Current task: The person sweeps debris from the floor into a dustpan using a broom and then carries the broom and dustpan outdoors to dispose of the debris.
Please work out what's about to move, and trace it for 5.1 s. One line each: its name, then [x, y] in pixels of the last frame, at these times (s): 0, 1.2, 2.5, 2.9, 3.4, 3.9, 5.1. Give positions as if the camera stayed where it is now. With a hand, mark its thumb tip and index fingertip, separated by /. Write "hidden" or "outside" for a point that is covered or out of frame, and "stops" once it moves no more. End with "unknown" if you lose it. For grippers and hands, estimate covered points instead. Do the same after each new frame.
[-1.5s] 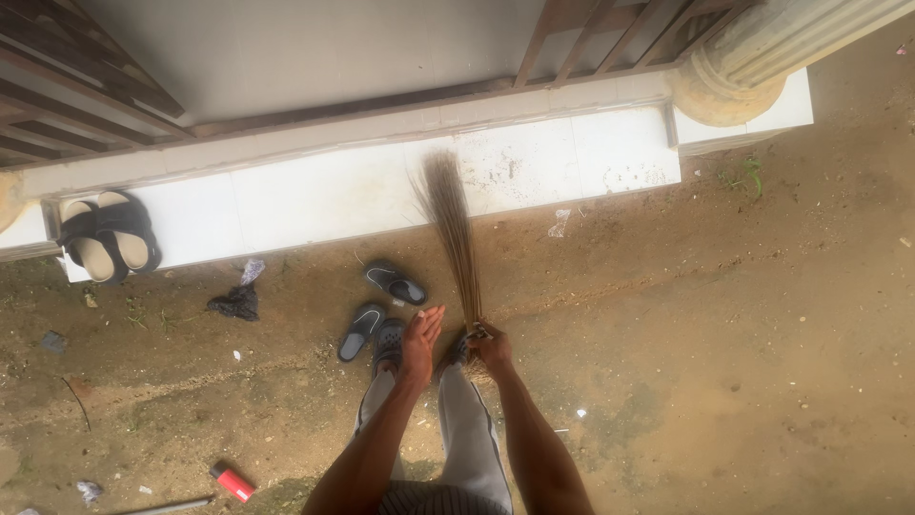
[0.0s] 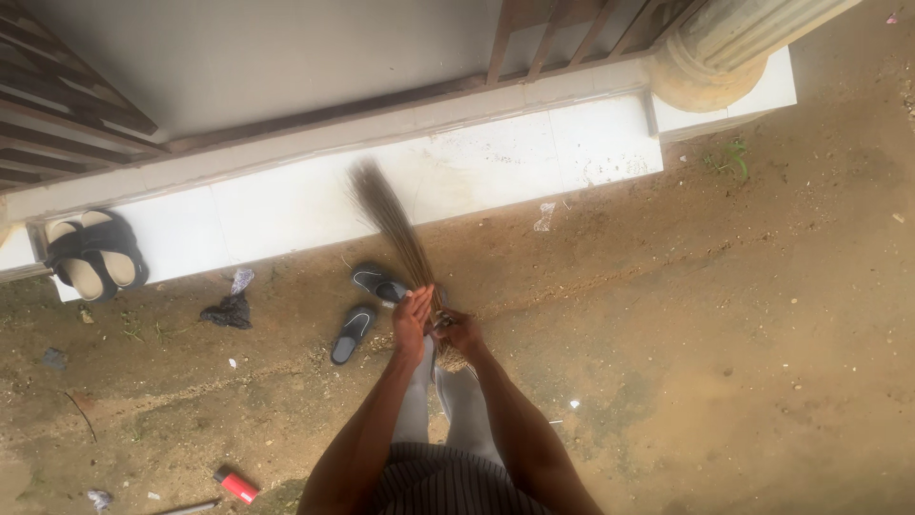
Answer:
brown straw hand broom: [409, 255] [434, 239] [503, 230] [476, 221] [470, 222] [508, 229] [609, 255]
left hand: [408, 292]/[423, 287] [410, 267]/[429, 265] [428, 259]/[448, 258] [437, 255]/[454, 257] [455, 259]/[472, 261] [480, 270]/[494, 271] [533, 293]/[542, 291]
right hand: [439, 333]/[441, 307] [442, 337]/[451, 313] [488, 303]/[503, 284] [472, 306]/[485, 284] [471, 314]/[481, 294] [504, 319]/[512, 292] [587, 341]/[598, 315]

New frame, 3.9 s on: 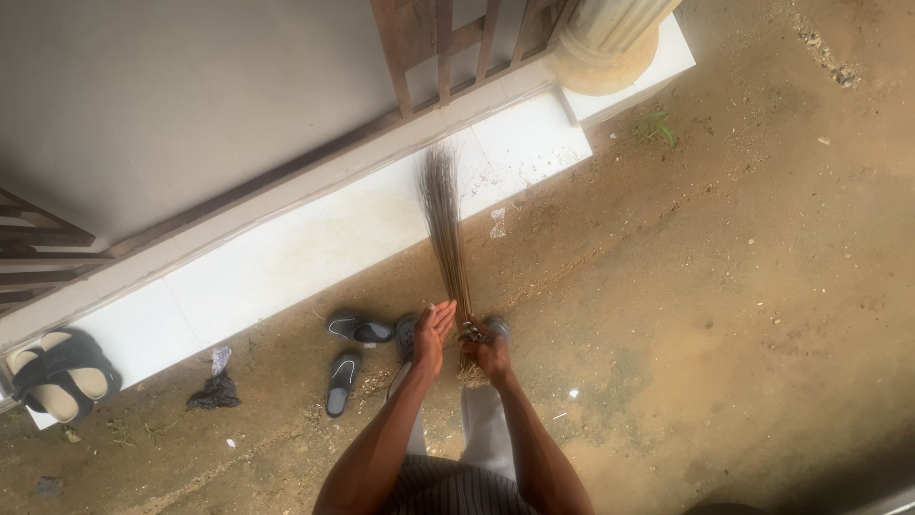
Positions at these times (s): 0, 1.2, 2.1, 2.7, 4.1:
brown straw hand broom: [450, 257] [550, 259] [424, 268] [453, 248] [474, 226]
left hand: [430, 306]/[447, 301] [485, 314]/[497, 309] [423, 296]/[438, 289] [413, 284]/[431, 277] [457, 246]/[472, 247]
right hand: [467, 345]/[470, 316] [549, 346]/[555, 317] [475, 354]/[471, 325] [483, 325]/[482, 301] [494, 306]/[500, 284]

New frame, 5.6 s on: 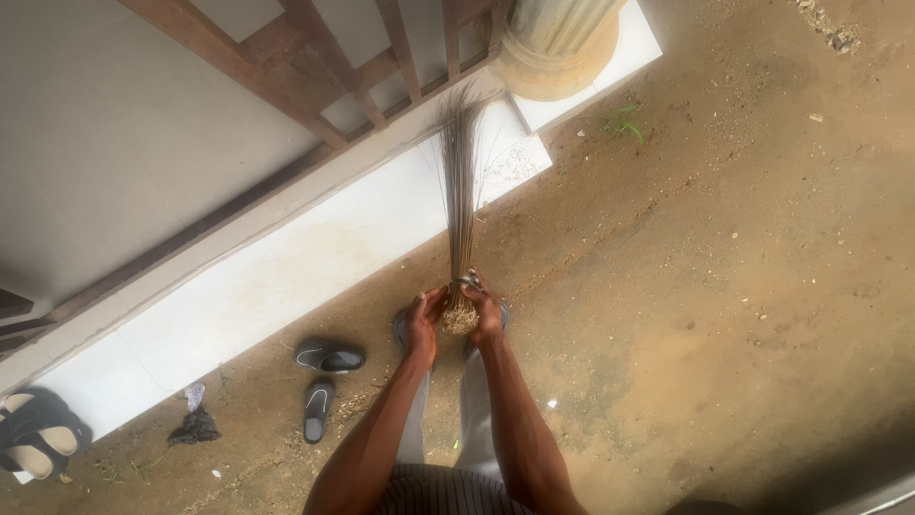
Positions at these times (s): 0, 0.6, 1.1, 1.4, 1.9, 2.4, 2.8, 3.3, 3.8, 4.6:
brown straw hand broom: [460, 217] [484, 210] [492, 226] [458, 246] [512, 272] [555, 312] [502, 264] [527, 272] [510, 268] [535, 253]
left hand: [421, 297]/[438, 290] [412, 298]/[430, 291] [411, 299]/[426, 290] [416, 303]/[433, 294] [433, 312]/[448, 304] [436, 319]/[453, 308] [442, 309]/[457, 298] [457, 300]/[472, 293] [453, 310]/[467, 301] [459, 311]/[474, 301]
right hand: [466, 287]/[476, 271] [472, 273]/[480, 270] [473, 291]/[483, 282] [459, 325]/[470, 305] [494, 357]/[510, 331] [526, 343]/[538, 331] [517, 290]/[503, 290] [518, 287]/[505, 283] [503, 338]/[503, 329] [519, 320]/[525, 310]

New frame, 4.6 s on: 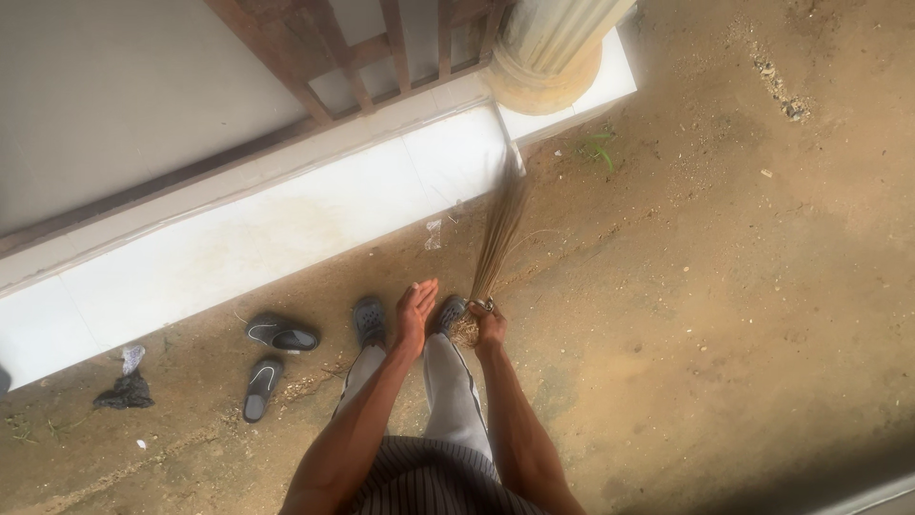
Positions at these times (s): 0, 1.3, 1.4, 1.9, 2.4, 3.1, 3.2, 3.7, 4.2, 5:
brown straw hand broom: [495, 246] [498, 217] [494, 214] [439, 249] [354, 276] [336, 284] [348, 285] [421, 253] [436, 243] [434, 232]
left hand: [414, 286]/[430, 280] [410, 291]/[427, 282] [409, 292]/[423, 282] [386, 303]/[404, 291] [335, 332]/[357, 318] [279, 361]/[307, 345] [278, 363]/[305, 347] [300, 358]/[326, 344] [335, 339]/[359, 327] [345, 323]/[370, 310]
right hand: [470, 306]/[479, 299] [499, 298]/[507, 270] [491, 287]/[497, 260] [468, 339]/[470, 305] [401, 348]/[393, 312] [387, 364]/[387, 324] [386, 382]/[390, 342] [414, 325]/[425, 312] [419, 290]/[417, 280] [426, 280]/[424, 278]

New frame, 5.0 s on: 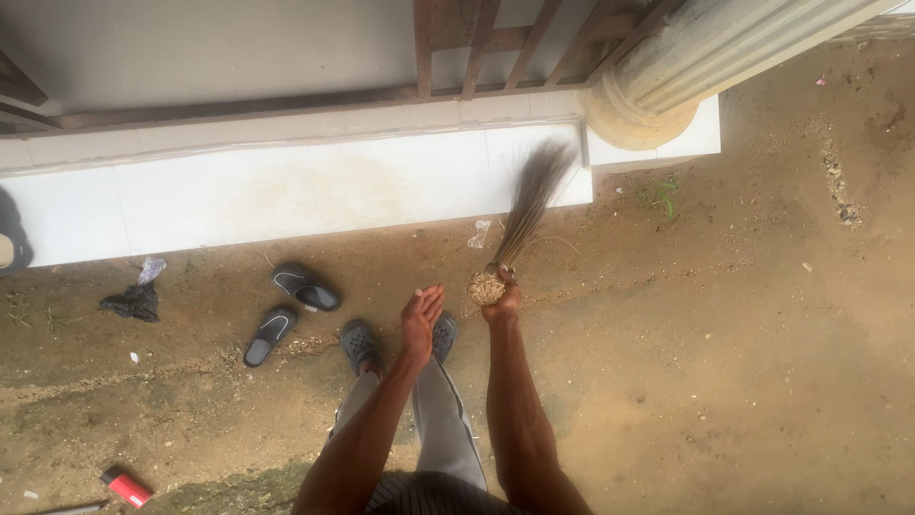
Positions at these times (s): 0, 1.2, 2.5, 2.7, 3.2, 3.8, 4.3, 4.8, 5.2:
brown straw hand broom: [518, 229] [317, 271] [184, 247] [186, 261] [140, 271] [74, 207] [80, 357] outside outside
left hand: [416, 293]/[435, 287] [337, 306]/[362, 292] [173, 333]/[204, 309] [158, 336]/[189, 312] [142, 312]/[170, 287] [111, 316]/[137, 288] [52, 409]/[78, 375] outside outside
right hand: [498, 273]/[493, 271] [406, 338]/[395, 302] [270, 309]/[253, 276] [265, 294]/[248, 264] [232, 266]/[204, 249] [163, 233]/[138, 208] [160, 339]/[138, 325] outside outside

